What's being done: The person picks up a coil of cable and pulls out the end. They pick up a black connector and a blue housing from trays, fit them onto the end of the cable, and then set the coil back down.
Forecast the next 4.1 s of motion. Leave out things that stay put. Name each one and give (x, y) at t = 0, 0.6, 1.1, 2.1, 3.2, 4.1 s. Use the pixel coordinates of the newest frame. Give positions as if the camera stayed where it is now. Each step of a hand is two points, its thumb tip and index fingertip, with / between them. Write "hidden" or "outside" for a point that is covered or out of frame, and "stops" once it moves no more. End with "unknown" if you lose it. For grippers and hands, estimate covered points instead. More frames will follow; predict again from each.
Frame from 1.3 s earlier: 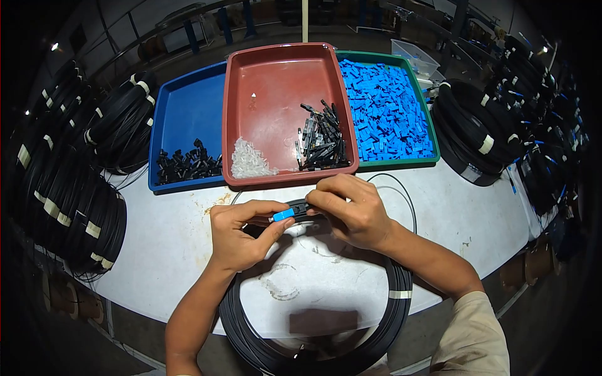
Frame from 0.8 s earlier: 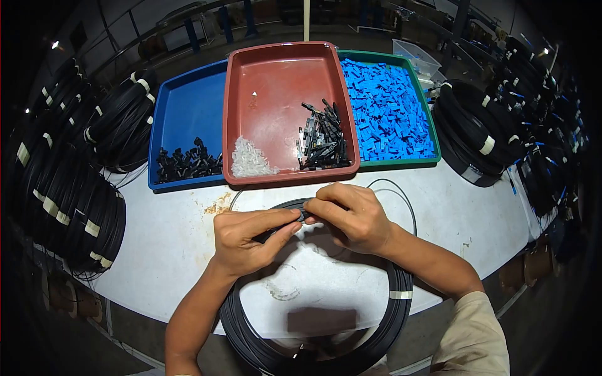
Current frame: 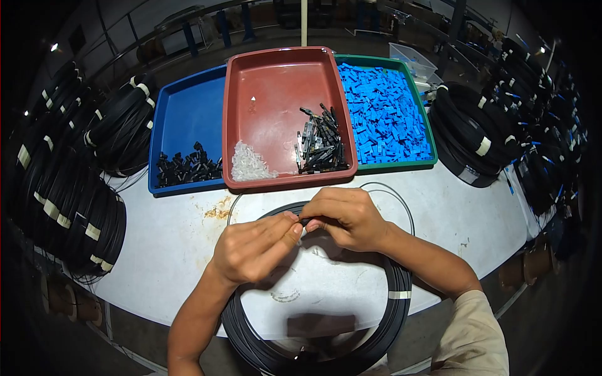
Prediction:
coil of black cable: (316, 290) (316, 290) (316, 290) (316, 290) (303, 305) outside
blue connector housing: hidden hidden (281, 226) (282, 227) (299, 192) (391, 239)
left hand: (290, 233)/(295, 228) (291, 234)/(301, 231) (291, 230)/(273, 175) (294, 231)/(271, 176) (250, 375)/(243, 339) outside
right hand: (312, 227)/(303, 214) (319, 226)/(305, 220) (310, 218)/(309, 201) (317, 219)/(309, 213) (321, 226)/(316, 198) (301, 276)/(318, 219)

